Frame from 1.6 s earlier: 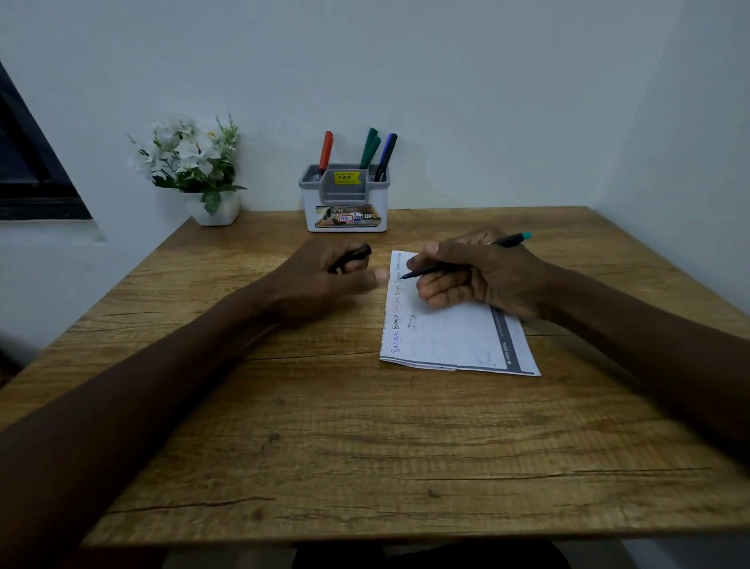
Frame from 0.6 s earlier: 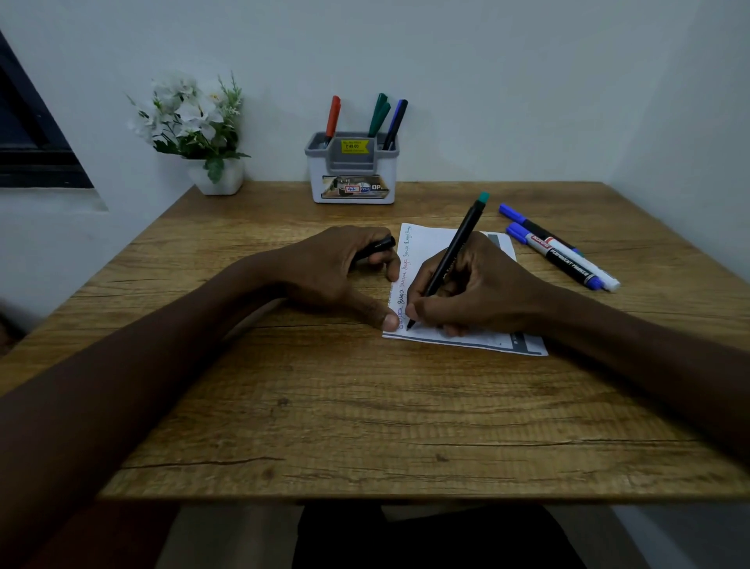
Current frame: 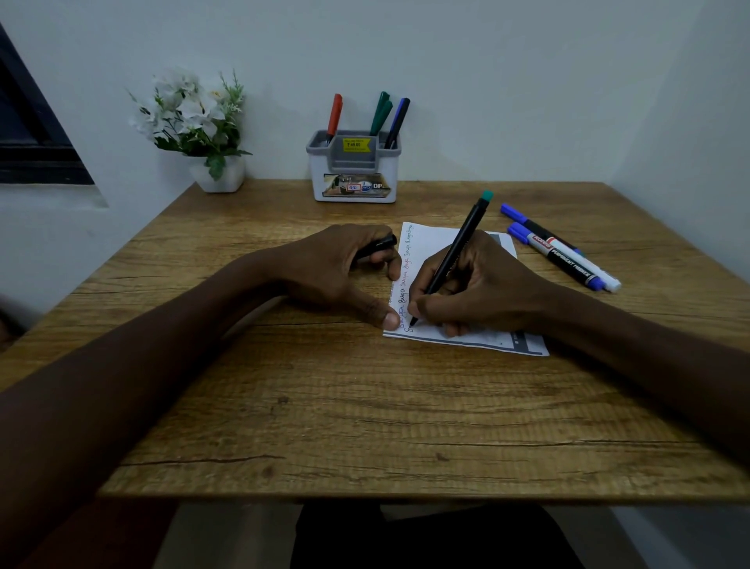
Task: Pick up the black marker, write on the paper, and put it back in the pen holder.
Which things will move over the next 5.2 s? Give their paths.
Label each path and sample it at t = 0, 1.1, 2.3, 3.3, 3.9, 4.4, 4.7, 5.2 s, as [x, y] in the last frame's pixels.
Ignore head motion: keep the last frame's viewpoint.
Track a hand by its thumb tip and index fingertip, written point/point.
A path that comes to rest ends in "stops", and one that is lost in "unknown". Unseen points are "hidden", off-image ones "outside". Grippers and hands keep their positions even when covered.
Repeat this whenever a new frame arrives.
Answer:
thin black marker: [455, 253] [455, 244] [476, 211] [434, 231] [431, 194] [437, 101] [419, 101] [397, 127]
thin black marker cap: [379, 245] [378, 245] [372, 236] [372, 232] [417, 176] [461, 73] [436, 78] hidden
left hand: [398, 315]/[380, 270] [397, 317]/[382, 269] [390, 241]/[404, 244] [388, 245]/[388, 248] [387, 224]/[373, 173] [398, 263]/[402, 236] [391, 261]/[401, 239] [391, 260]/[401, 238]
right hand: [420, 304]/[421, 306] [423, 295]/[425, 298] [435, 216]/[439, 224] [420, 239]/[412, 238] [434, 209]/[430, 200] [437, 103]/[475, 52] [411, 112]/[444, 63] [399, 134]/[405, 106]

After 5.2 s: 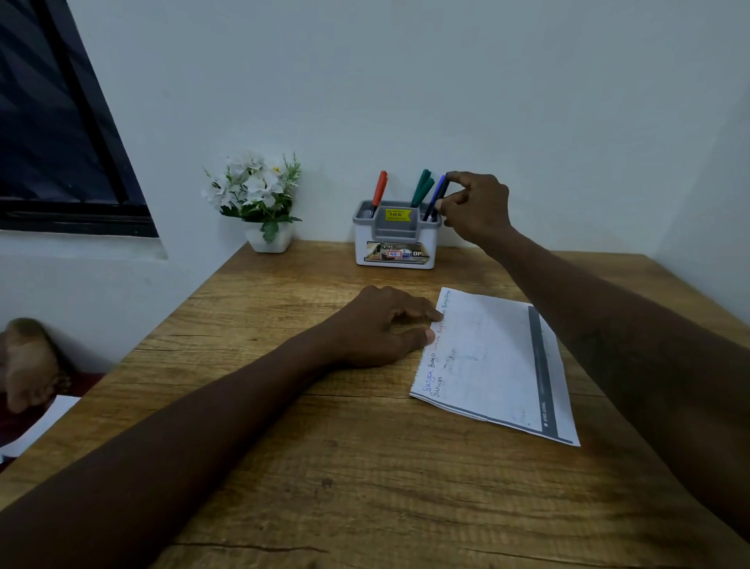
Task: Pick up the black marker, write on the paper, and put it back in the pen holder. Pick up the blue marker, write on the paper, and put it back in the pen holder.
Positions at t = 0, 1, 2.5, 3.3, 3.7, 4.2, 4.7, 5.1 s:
thin blue marker with black barrel: hidden [586, 307] [468, 286] [514, 311] [489, 302] [485, 311] [486, 307] [486, 305]
thin blue marker cap: hidden [559, 286] [439, 292] [412, 304] [404, 319] stops
left hand: [432, 331]/[441, 309] [442, 325]/[454, 315] [433, 276]/[442, 303] [431, 293]/[398, 322] [424, 369]/[424, 349] [424, 368]/[424, 345] stops
right hand: [439, 207]/[445, 182] [596, 297]/[606, 305] [478, 231]/[462, 282] [470, 314]/[458, 326] [456, 345]/[457, 349] [448, 349]/[448, 352] [450, 345]/[450, 349] [450, 342]/[449, 347]

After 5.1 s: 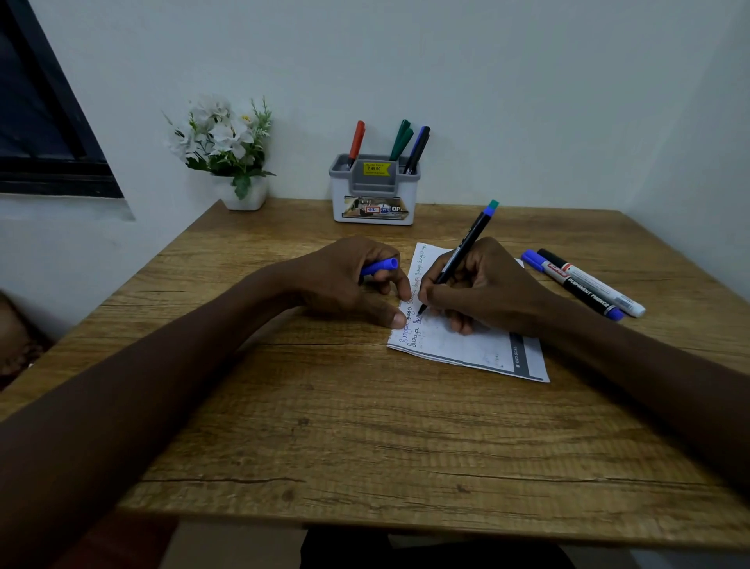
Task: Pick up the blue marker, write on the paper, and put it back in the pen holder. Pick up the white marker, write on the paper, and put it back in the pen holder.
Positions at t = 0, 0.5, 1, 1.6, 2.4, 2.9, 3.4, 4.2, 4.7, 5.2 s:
thin blue marker with black barrel: [462, 252] [465, 248] [462, 248] [479, 232] [445, 258] [432, 247] [452, 126] [355, 142] [353, 151] [353, 151]
thin blue marker cap: [381, 267] [380, 267] [381, 268] [376, 258] [384, 258] [399, 235] [473, 91] [361, 122] [355, 142] [355, 142]
left hand: [398, 316]/[400, 294] [399, 317]/[398, 295] [400, 319]/[398, 297] [402, 261]/[412, 266] [404, 265]/[407, 252] [399, 249]/[388, 203] [416, 287]/[420, 266] [413, 286]/[417, 264] [411, 278]/[415, 259] [409, 262]/[414, 245]
right hand: [427, 292]/[426, 297] [429, 290]/[431, 295] [425, 286]/[429, 294] [441, 246]/[446, 245] [430, 258]/[426, 262] [432, 250]/[421, 237] [443, 135]/[484, 68] [351, 142]/[364, 112] [388, 157]/[383, 153] [521, 222]/[532, 227]

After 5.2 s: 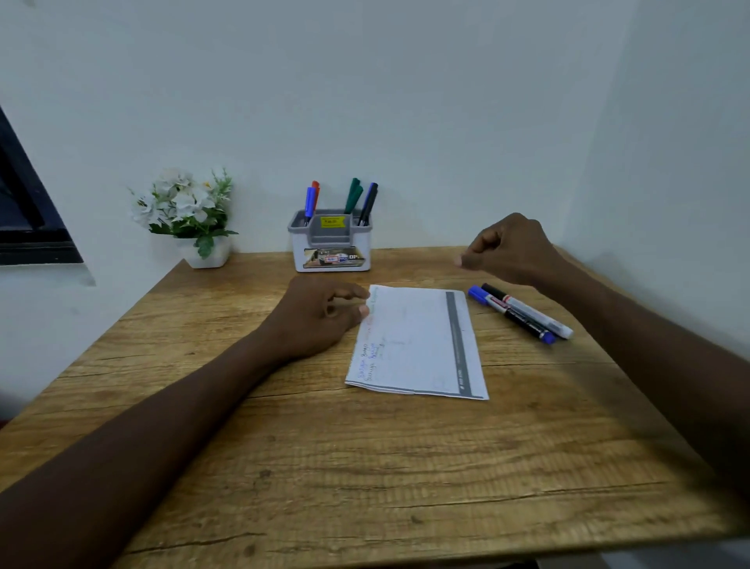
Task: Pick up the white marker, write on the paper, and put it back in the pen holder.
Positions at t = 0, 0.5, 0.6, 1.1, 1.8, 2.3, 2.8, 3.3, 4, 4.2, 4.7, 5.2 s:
white marker: [527, 311] [533, 312] [535, 311] [396, 282] [402, 276] [398, 281] [401, 271] [454, 251] [400, 288] stops
thick black marker cap: [493, 291] [500, 290] [498, 290] [381, 282] [367, 294] [358, 303] hidden hidden [331, 307] stops
left hand: [365, 306]/[369, 290] [371, 320]/[379, 310] [374, 321]/[380, 310] [381, 301]/[385, 270] [365, 284]/[371, 307] [363, 285]/[360, 316] [358, 274]/[360, 291] [338, 268]/[335, 308] [364, 344]/[348, 324] stops
right hand: [462, 262]/[472, 266] [501, 299]/[510, 297] [503, 299]/[508, 297] [395, 285]/[396, 288] [374, 263]/[377, 307] [372, 273]/[372, 313] [379, 265]/[370, 300] [416, 249]/[400, 272] [379, 323]/[387, 324] [381, 323]/[394, 322] stops

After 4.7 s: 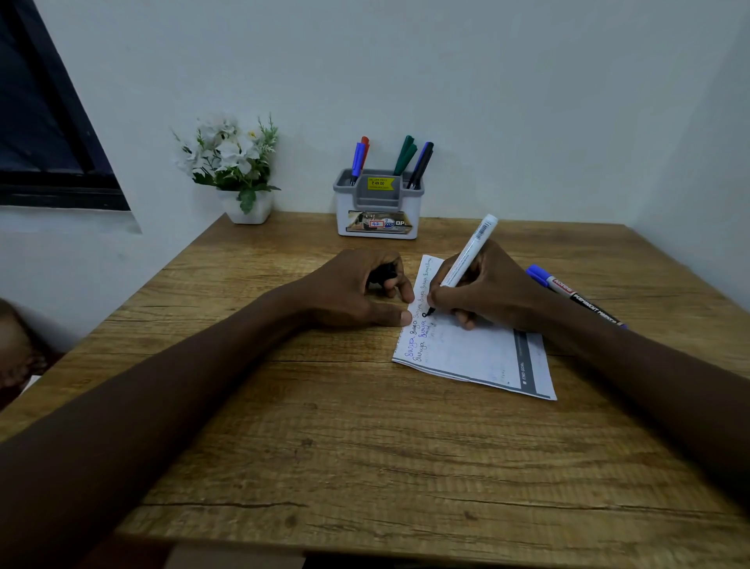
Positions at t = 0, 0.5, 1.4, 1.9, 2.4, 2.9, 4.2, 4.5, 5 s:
white marker: [463, 262] [461, 258] [468, 253] [467, 251] [479, 230] [452, 249] [418, 259] [439, 192] [407, 134]
thick black marker cap: [382, 273] [383, 274] [383, 273] [383, 273] [382, 265] [383, 273] [385, 251] [439, 158] [422, 100]
left hand: [410, 314]/[394, 292] [411, 315]/[398, 290] [411, 318]/[398, 291] [411, 317]/[396, 291] [401, 275]/[408, 274] [407, 287]/[407, 217] [393, 261]/[396, 215] [398, 258]/[394, 234] [410, 289]/[415, 269]
right hand: [432, 300]/[442, 299] [431, 294]/[442, 296] [433, 288]/[446, 287] [435, 281]/[445, 282] [455, 233]/[452, 241] [450, 245]/[439, 258] [426, 262]/[412, 247] [441, 203]/[444, 160] [403, 143]/[429, 90]

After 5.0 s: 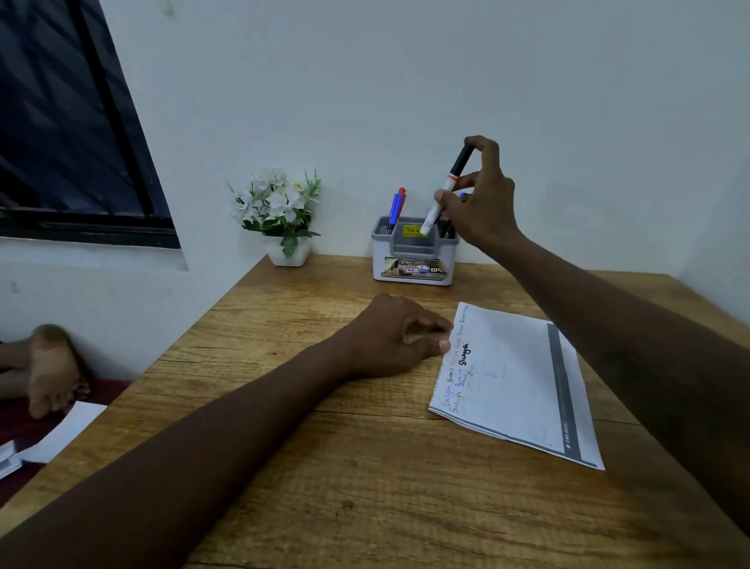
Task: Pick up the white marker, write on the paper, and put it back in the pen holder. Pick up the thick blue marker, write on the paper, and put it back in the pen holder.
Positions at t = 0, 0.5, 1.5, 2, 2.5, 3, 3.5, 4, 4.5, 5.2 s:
white marker: [446, 190] [441, 198] [439, 223] stops
thick black marker cap: [462, 160] [454, 169] [444, 210] stops
thick blue marker: [629, 359] [629, 359] [629, 359] [629, 359] [647, 366] [527, 344] [505, 295] [564, 270] [540, 291] [513, 294]
thick blue marker cap: [585, 330] [585, 330] [585, 330] [585, 330] [594, 338] [480, 311] [446, 301] [427, 302] [426, 315] [428, 317]
left hand: [447, 340]/[452, 319] [449, 344]/[451, 322] [447, 332]/[456, 321] [457, 336]/[464, 317] [462, 345]/[472, 335] [469, 339]/[481, 290] [456, 299]/[456, 298] [423, 275]/[418, 316] [452, 352]/[448, 338] [458, 362]/[457, 332]
right hand: [440, 196]/[466, 149] [434, 204]/[458, 159] [478, 253]/[482, 251] [557, 304]/[561, 304] [577, 334]/[593, 332] [474, 306]/[477, 305] [467, 267]/[463, 314] [501, 262]/[508, 298] [475, 294]/[487, 306] [472, 326]/[481, 332]

